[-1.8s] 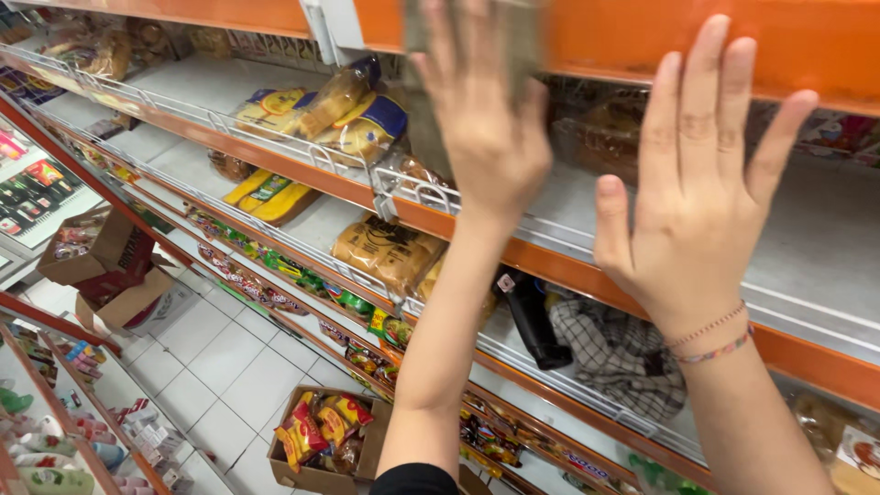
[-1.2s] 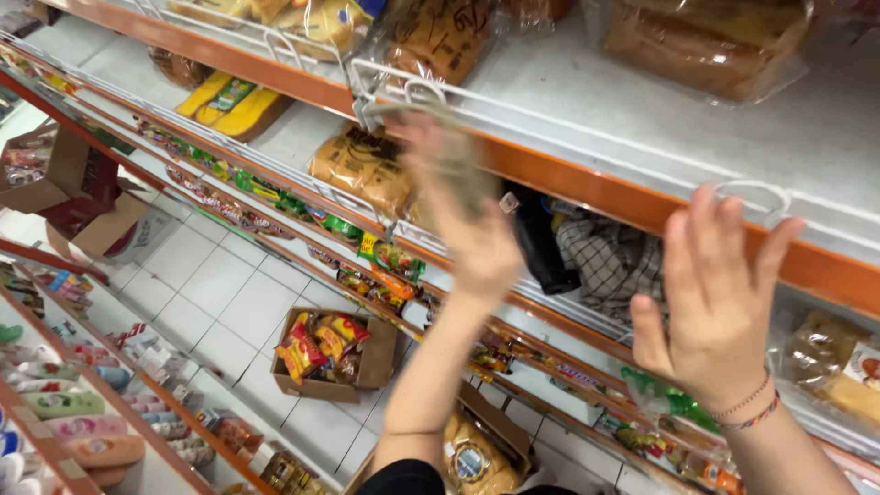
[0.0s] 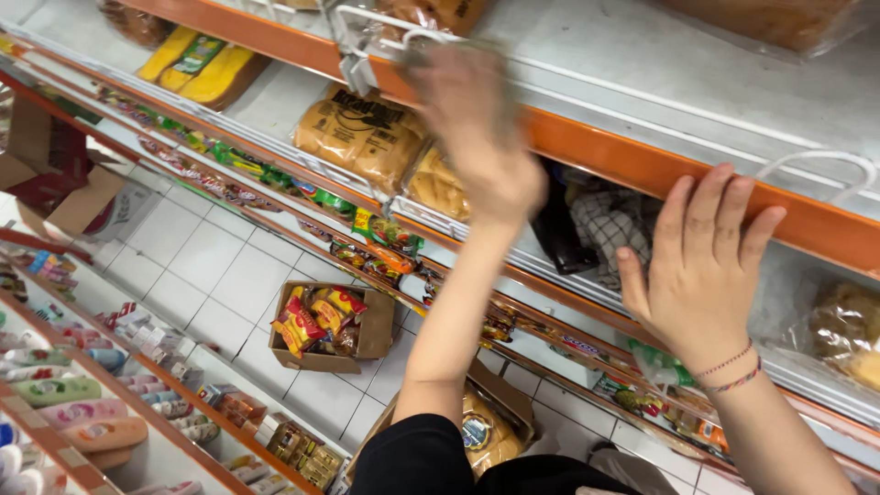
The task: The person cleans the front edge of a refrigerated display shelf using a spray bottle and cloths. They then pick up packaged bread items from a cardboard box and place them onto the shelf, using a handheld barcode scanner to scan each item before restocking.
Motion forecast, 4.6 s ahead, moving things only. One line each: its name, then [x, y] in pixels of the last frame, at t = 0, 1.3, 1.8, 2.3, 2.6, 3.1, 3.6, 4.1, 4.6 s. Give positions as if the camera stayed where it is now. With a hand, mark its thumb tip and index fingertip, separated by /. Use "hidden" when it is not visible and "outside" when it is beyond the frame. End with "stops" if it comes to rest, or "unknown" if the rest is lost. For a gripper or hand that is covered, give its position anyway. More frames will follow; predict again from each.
olive green cloth: [467, 89] hidden outside outside outside outside outside outside outside
right hand: [625, 249]/[685, 176] outside outside outside outside outside outside outside outside

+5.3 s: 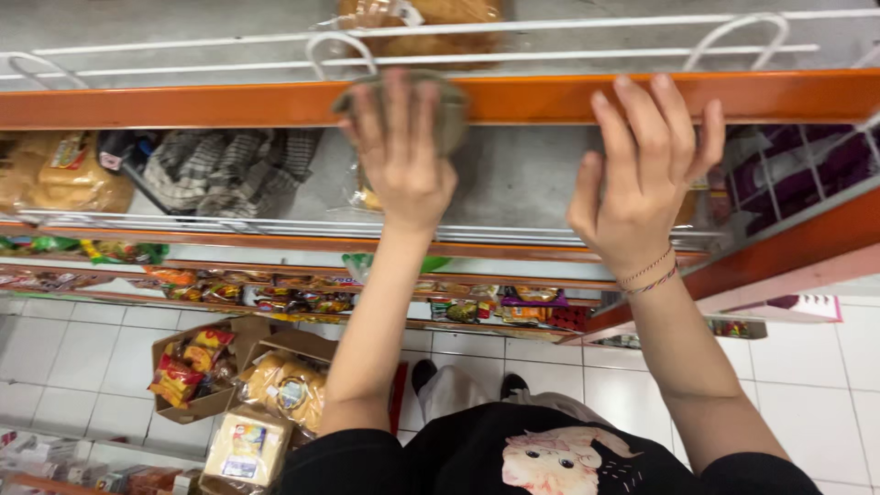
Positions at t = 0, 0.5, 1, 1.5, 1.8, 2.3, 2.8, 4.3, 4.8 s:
olive green cloth: [406, 113] [472, 110] [216, 104] [2, 115] outside outside outside outside outside
left hand: [428, 129]/[434, 75] [492, 130]/[515, 84] [236, 106]/[230, 78] [30, 120]/outside outside outside outside outside unknown
right hand: [598, 154]/[603, 110] [546, 153]/[562, 120] [308, 140]/[297, 105] [47, 152]/[10, 122] [7, 158]/outside outside outside outside outside

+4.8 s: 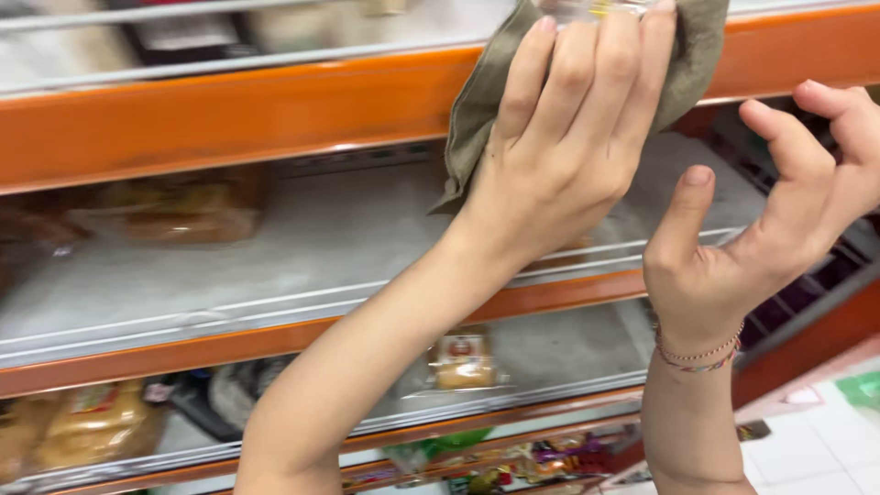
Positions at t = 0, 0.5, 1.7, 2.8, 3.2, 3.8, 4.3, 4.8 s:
olive green cloth: [577, 83] outside [724, 375] [720, 361] [545, 400] [410, 411] [311, 425] [84, 471]
left hand: [616, 100]/outside outside [731, 380]/[770, 361] [739, 378]/[768, 361] [564, 397]/[565, 378] [439, 412]/[387, 423] [342, 409]/[303, 412] [111, 461]/[85, 471]
right hand: [699, 167]/[752, 125] outside [852, 366]/[859, 346] [811, 397]/[815, 379] [735, 414]/[733, 401] [574, 435]/[559, 410] [442, 460]/[421, 443] [302, 466]/[271, 436]

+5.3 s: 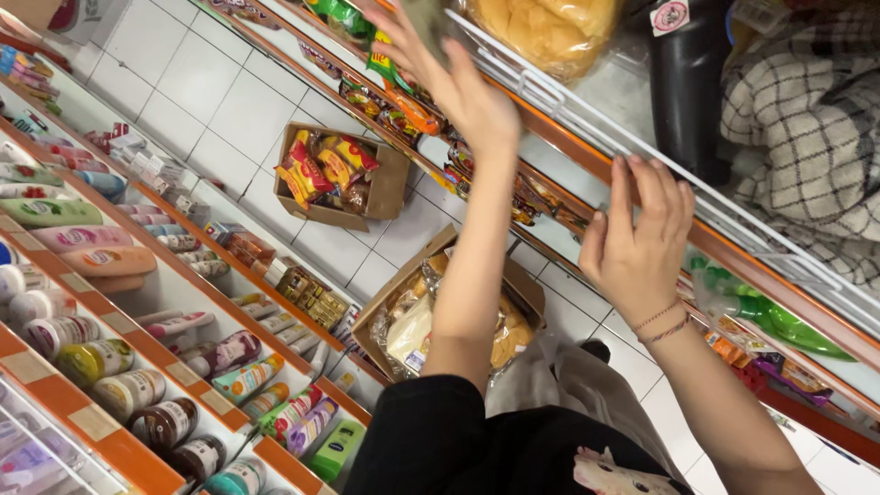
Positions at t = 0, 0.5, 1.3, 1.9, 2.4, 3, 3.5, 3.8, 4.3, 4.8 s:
olive green cloth: [429, 25] [483, 37] [497, 59] [543, 107] [671, 252] [773, 297] outside outside outside outside
left hand: [455, 53]/[410, 15] [511, 71]/[472, 22] [526, 98]/[506, 45] [587, 142]/[578, 91] [746, 283]/[791, 263] outside outside outside outside outside
right hand: [605, 218]/[620, 162] [602, 219]/[614, 169] [606, 229]/[620, 178] [678, 275]/[687, 248] [800, 355]/[824, 337] outside outside outside outside outside

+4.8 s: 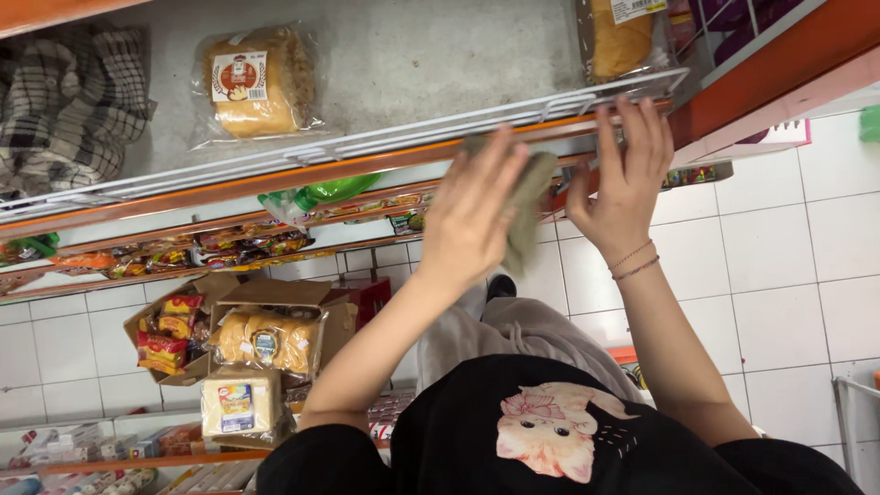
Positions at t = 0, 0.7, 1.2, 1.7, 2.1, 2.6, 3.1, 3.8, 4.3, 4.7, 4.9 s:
olive green cloth: [523, 193] [468, 143] [603, 154] [684, 133] [510, 87] [480, 98] stops
black and white checkered cloth: [69, 110] [69, 110] [69, 110] [69, 110] [69, 110] [69, 110] [69, 110] [104, 160] [207, 252] [291, 259] [339, 255]
left hand: [507, 207]/[517, 153] [497, 179]/[500, 134] [637, 171]/[640, 121] [625, 149]/[632, 117] [437, 77]/[418, 40] [346, 151]/[314, 119] [32, 219]/outside outside [69, 279]/[50, 253] [170, 300]/[173, 281] [202, 299]/[209, 283]
right hand: [589, 166]/[605, 111] [579, 192]/[588, 145] [620, 200]/[676, 159] [603, 207]/[655, 165] [524, 122]/[551, 80] [482, 135]/[470, 93] [66, 183]/outside [17, 218]/outside [137, 263]/[71, 199] [246, 290]/[200, 226] [338, 245]/[304, 222]

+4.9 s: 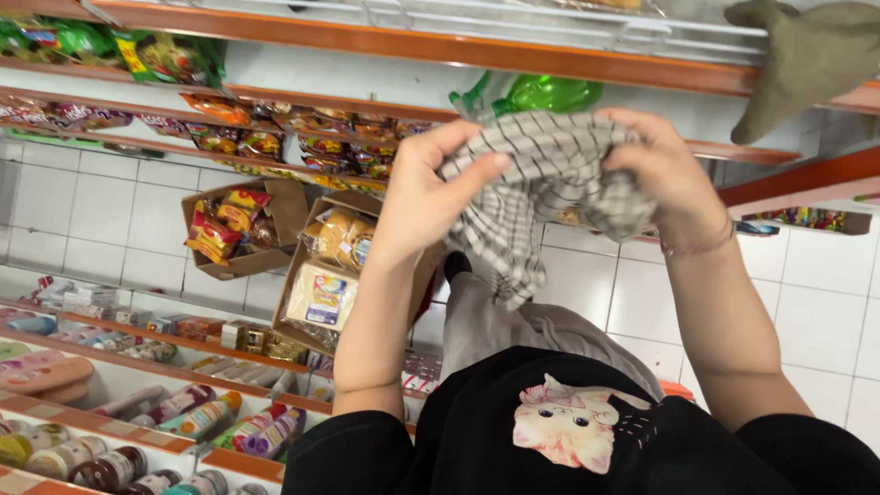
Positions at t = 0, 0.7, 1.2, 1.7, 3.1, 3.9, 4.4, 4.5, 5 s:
black and white checkered cloth: [543, 179] [558, 201] [474, 76] outside outside outside outside outside outside
left hand: [501, 164]/[502, 151] [534, 173]/[518, 142] [479, 93]/outside unknown
right hand: [605, 159]/[571, 126] [568, 212]/[575, 153] [676, 103]/[657, 37] unknown

